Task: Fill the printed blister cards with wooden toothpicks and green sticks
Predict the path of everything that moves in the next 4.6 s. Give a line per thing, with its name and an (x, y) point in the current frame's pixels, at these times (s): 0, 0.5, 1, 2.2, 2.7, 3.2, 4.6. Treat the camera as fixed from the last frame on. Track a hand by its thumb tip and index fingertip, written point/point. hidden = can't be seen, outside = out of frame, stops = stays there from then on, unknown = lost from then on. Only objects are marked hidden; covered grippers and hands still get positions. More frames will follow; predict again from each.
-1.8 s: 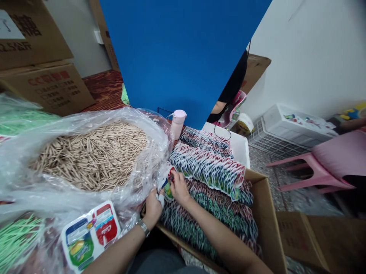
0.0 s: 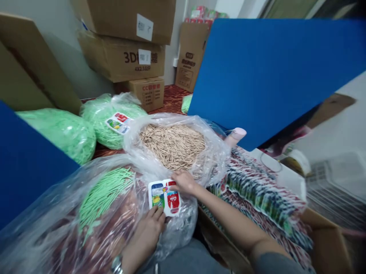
printed green and red pouch: (165, 198) (165, 196) (157, 198) hidden hidden (143, 195) (147, 175)
left hand: (162, 222)/(169, 216) (162, 220)/(166, 212) (159, 199)/(149, 179) unknown
right hand: (170, 189)/(171, 181) (171, 182)/(171, 183) (158, 179)/(160, 185) (163, 144)/(163, 144) (157, 146)/(157, 146) (162, 148)/(163, 149) (157, 138)/(154, 140)

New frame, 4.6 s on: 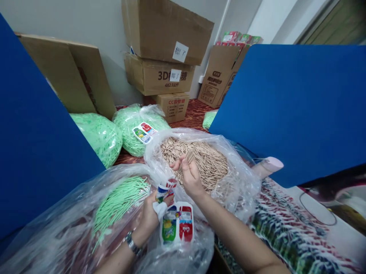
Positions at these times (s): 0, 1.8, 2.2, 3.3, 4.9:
printed green and red pouch: (166, 193) (149, 233) (154, 253) (74, 235) hidden
bunch of wooden toothpicks: (188, 158) (166, 213) hidden hidden hidden
right hand: (186, 160)/(180, 160) (171, 211)/(167, 203) (171, 230)/(161, 209) (103, 222)/(103, 206) (124, 217)/(116, 206)

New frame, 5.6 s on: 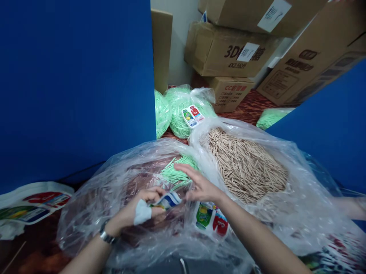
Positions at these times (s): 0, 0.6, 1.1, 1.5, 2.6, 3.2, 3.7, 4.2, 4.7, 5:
printed green and red pouch: (167, 201) (177, 209) (177, 217) (184, 215) (186, 211) (184, 205) (179, 179) (179, 179) (180, 179) (182, 185)
bunch of green sticks: hidden hidden hidden hidden (186, 173) (190, 166) (216, 152) (192, 169) hidden hidden
left hand: (164, 209)/(157, 212) (174, 222)/(167, 222) (174, 229)/(170, 227) (180, 220)/(174, 227) (181, 216)/(179, 224) (176, 211)/(174, 218) (175, 192)/(170, 196) (175, 186)/(172, 190) (177, 187)/(175, 188) (184, 187)/(181, 179)
right hand: (184, 196)/(174, 172) (178, 186)/(175, 177) (175, 180)/(175, 172) (178, 173)/(178, 175) (187, 174)/(186, 174) (187, 165)/(188, 170) (212, 153)/(206, 153) (193, 172)/(186, 161) (193, 172)/(189, 154) (194, 176)/(190, 173)

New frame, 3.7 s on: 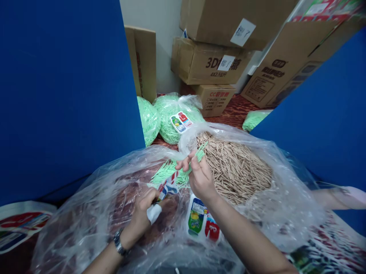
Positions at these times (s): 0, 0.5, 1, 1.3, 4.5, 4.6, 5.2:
printed green and red pouch: (168, 186) (166, 187) (168, 186) (170, 192) (113, 174) stops
bunch of green sticks: (197, 157) (175, 175) hidden hidden hidden hidden hidden
left hand: (164, 200)/(159, 205) (163, 194)/(160, 199) (165, 195)/(163, 195) (172, 194)/(170, 186) unknown
right hand: (193, 158)/(189, 159) (175, 178)/(170, 168) (178, 178)/(174, 161) (180, 182)/(177, 180) (281, 204)/(276, 192) (281, 204)/(277, 193) (280, 194)/(276, 192)

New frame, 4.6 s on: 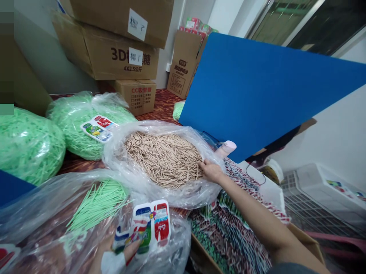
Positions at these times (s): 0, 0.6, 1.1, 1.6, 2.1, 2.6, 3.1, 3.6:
printed green and red pouch: hidden hidden (143, 219) (139, 207) (137, 206) (124, 216) (99, 245) (107, 243)
bunch of wooden toothpicks: hidden hidden (190, 163) (183, 155) (159, 172) (143, 182) hidden hidden
right hand: (203, 173)/(200, 166) (201, 165)/(199, 165) (189, 154)/(185, 156) (178, 154)/(177, 155) (154, 176)/(148, 175) (126, 224)/(123, 193) (106, 239)/(118, 228) (104, 221)/(100, 212)

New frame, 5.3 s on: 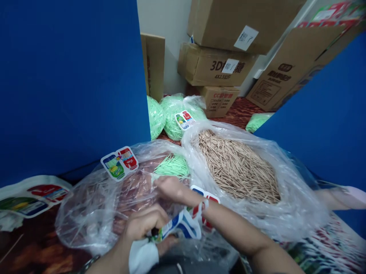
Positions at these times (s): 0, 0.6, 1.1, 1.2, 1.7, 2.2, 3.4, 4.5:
printed green and red pouch: (183, 223) (177, 191) (172, 187) (172, 187) (169, 180) (168, 170) (164, 172) (163, 173)
bunch of green sticks: hidden (178, 164) (176, 157) (176, 156) (187, 148) (185, 151) hidden hidden
left hand: (174, 237)/(161, 244) (173, 199)/(163, 204) (169, 194)/(162, 199) (169, 193)/(162, 198) (166, 186)/(160, 192) (168, 181)/(166, 183) (166, 177)/(165, 176) (160, 178)/(158, 174)
right hand: (166, 179)/(166, 176) (177, 170)/(176, 170) (177, 161)/(176, 164) (176, 159)/(177, 164) (184, 150)/(181, 153) (179, 156)/(172, 155) (172, 168)/(168, 150) (173, 168)/(171, 163)

